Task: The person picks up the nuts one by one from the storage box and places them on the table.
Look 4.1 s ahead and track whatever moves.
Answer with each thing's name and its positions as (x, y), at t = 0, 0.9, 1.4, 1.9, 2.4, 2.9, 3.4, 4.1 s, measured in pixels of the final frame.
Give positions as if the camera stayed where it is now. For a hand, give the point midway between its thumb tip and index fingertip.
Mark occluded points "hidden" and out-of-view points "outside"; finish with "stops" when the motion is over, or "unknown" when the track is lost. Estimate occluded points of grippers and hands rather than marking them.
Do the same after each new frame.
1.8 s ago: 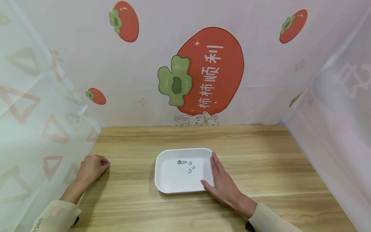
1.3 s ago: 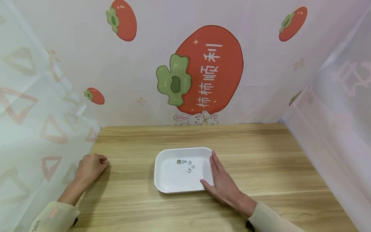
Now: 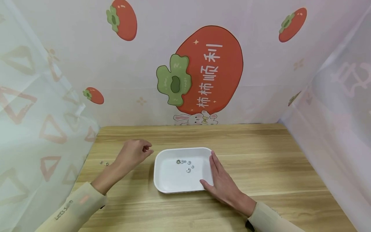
left hand: (148, 151) (178, 160) (184, 167) stops

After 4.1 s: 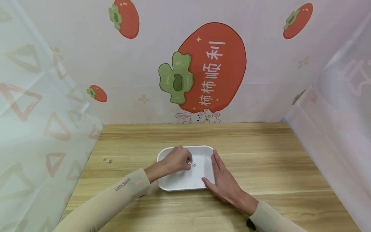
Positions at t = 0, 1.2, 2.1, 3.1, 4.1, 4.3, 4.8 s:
large silver hex nut: (190, 163) (182, 156) (165, 155) (135, 152) (112, 150) (111, 151) (114, 155)
left hand: (187, 166) (179, 160) (162, 158) (131, 153) (109, 151) (108, 153) (111, 159)

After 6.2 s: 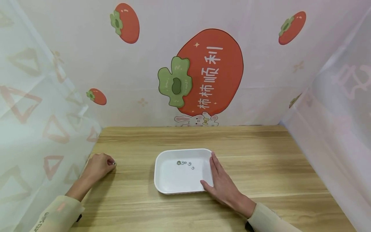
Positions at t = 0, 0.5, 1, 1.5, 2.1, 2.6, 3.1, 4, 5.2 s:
left hand: (110, 165) (110, 165) (111, 161) (123, 156) (140, 152) (156, 151) (172, 155) (189, 165) (190, 166)

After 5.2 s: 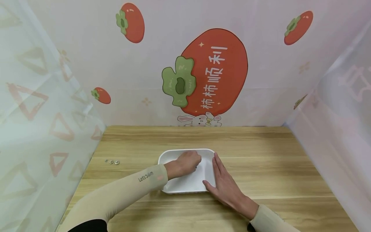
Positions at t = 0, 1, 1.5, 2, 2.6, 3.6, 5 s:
small silver hex nut: hidden hidden hidden (196, 161) (195, 160) (186, 157) (161, 155)
left hand: (192, 166) (192, 166) (192, 168) (193, 165) (193, 163) (184, 160) (160, 156)

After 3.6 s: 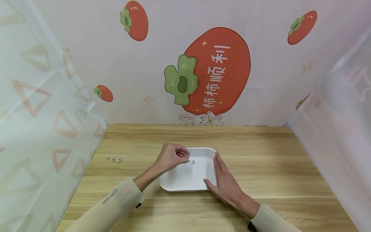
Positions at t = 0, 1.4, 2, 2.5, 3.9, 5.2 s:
small silver hex nut: (188, 155) (163, 154) (151, 153) (141, 154) (122, 154) (124, 161)
left hand: (185, 158) (161, 154) (148, 154) (138, 154) (118, 156) (120, 162)

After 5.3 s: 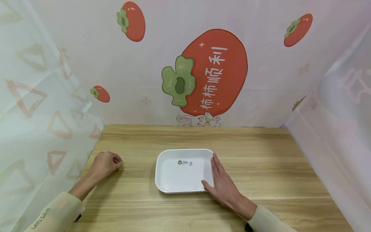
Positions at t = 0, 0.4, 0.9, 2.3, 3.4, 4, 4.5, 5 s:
left hand: (117, 164) (117, 166) (118, 166) (133, 156) (162, 154) (171, 159) (173, 164) (175, 164)

